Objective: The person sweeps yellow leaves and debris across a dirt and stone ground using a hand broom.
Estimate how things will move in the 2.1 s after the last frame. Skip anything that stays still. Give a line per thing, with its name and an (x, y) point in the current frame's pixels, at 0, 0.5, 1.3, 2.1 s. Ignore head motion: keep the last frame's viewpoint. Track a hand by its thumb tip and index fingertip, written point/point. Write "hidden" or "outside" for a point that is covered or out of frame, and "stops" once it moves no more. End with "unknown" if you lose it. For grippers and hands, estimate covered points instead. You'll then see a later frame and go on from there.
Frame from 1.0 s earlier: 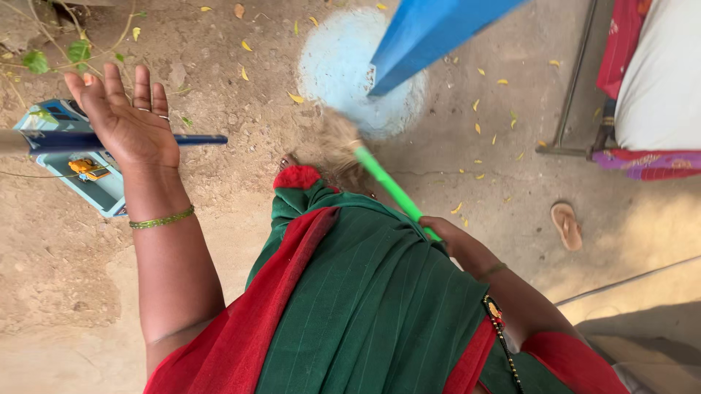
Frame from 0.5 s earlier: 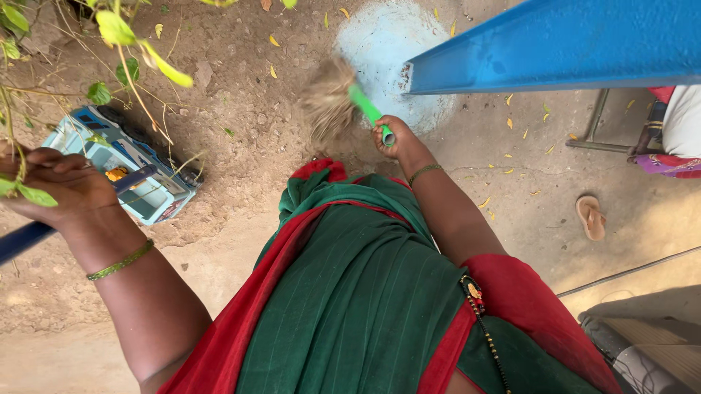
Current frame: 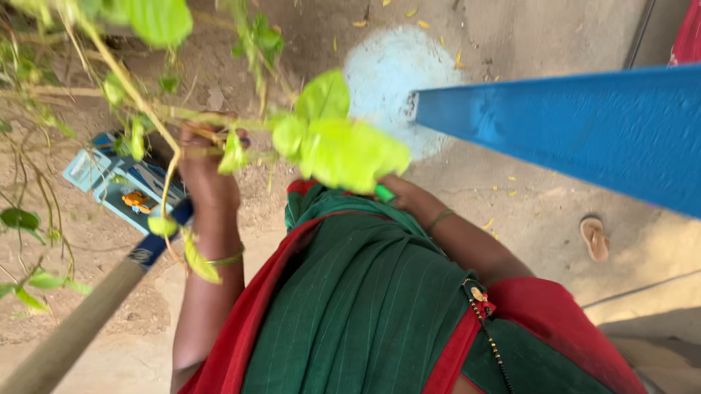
hand broom with green handle: (382, 193) (411, 24) (305, 58) (213, 8)
wooden stick with dark blue handle: (142, 254) (200, 161) (161, 161) (54, 19)
left hand: (205, 128)/(215, 124) (242, 77)/(148, 65) (201, 27)/outside outside
right hand: (366, 179)/(362, 181) (405, 84)/(406, 86) (333, 89)/(336, 92) (250, 49)/(255, 55)

